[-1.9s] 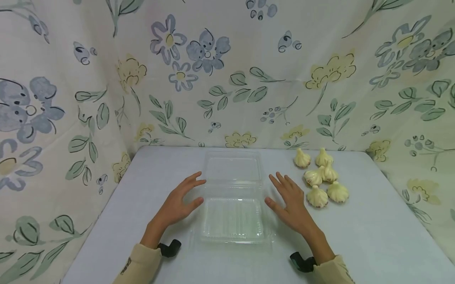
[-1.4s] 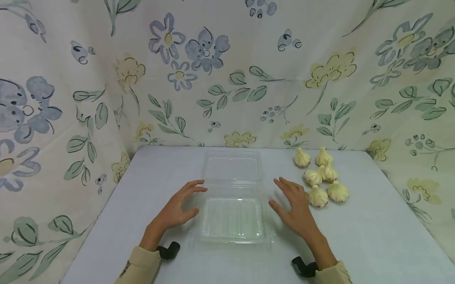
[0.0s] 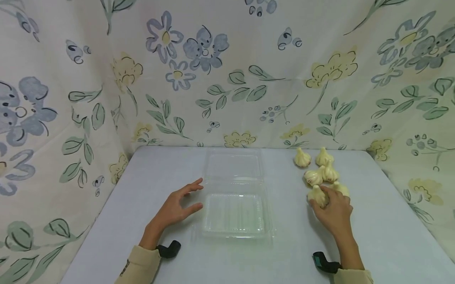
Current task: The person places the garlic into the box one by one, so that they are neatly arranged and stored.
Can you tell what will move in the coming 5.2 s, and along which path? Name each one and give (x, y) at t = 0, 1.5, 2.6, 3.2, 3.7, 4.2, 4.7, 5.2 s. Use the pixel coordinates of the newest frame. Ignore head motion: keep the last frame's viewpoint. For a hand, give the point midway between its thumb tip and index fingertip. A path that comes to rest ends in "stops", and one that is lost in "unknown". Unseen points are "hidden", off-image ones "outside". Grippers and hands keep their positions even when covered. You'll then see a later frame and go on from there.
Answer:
white garlic bulb: (318, 197) (298, 187) (262, 185) (238, 191) (229, 194) (222, 196) (217, 198) (217, 199)
right hand: (317, 195) (298, 186) (262, 187) (236, 192) (227, 195) (218, 197) (213, 199) (215, 200)

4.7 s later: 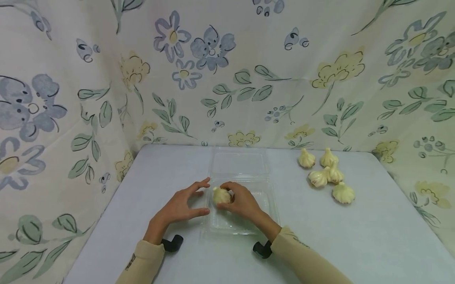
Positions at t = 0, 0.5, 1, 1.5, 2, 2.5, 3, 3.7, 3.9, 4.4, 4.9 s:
right hand: (217, 198) (219, 199) (219, 197) (220, 197) (222, 196) (238, 193) (245, 192) (260, 188) (265, 186) (284, 182) (312, 176)

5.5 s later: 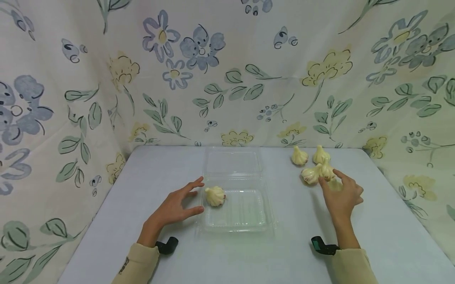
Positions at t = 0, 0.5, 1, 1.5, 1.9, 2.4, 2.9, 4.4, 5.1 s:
white garlic bulb: (335, 187) (335, 187) (335, 189) (334, 188) (334, 187) (328, 181) (313, 176) (271, 179) (248, 192)
right hand: (328, 174) (336, 181) (335, 186) (335, 187) (337, 186) (331, 180) (316, 176) (274, 178) (249, 194)

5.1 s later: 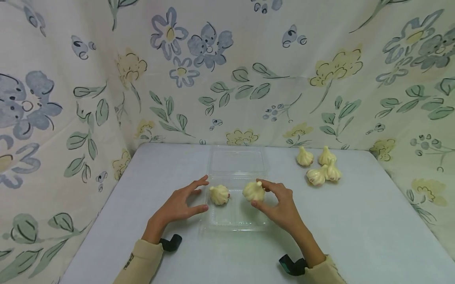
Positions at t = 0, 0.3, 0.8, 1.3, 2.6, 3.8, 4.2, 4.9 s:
white garlic bulb: (254, 192) (244, 198) (233, 209) (225, 212) (218, 213) stops
right hand: (254, 194) (243, 201) (229, 211) (222, 214) (215, 213) (216, 214) (219, 214) (240, 198)

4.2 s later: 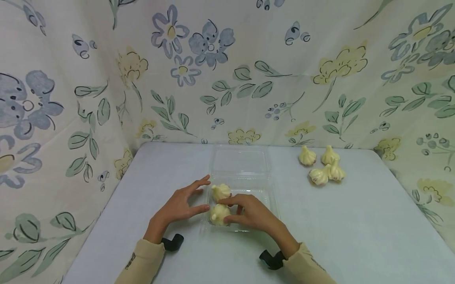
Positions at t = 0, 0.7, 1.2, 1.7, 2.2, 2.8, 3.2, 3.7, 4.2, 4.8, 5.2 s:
white garlic bulb: (318, 177) (318, 177) (318, 177) (318, 177) (318, 177) (319, 176) (319, 175) (318, 176) (318, 175) (317, 174) (309, 174)
right hand: (221, 214) (242, 198) (265, 184) (287, 176) (311, 174) (323, 174) (323, 174) (322, 173) (322, 174) (321, 173) (312, 173)

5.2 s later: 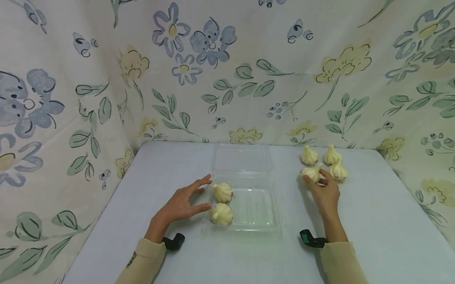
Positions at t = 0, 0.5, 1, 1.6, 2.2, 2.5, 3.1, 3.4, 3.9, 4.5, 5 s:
white garlic bulb: (311, 174) (297, 168) (284, 169) (259, 179) (248, 187) (247, 188) (243, 191) stops
right hand: (314, 173) (301, 168) (285, 169) (260, 181) (249, 189) (246, 190) (243, 191) stops

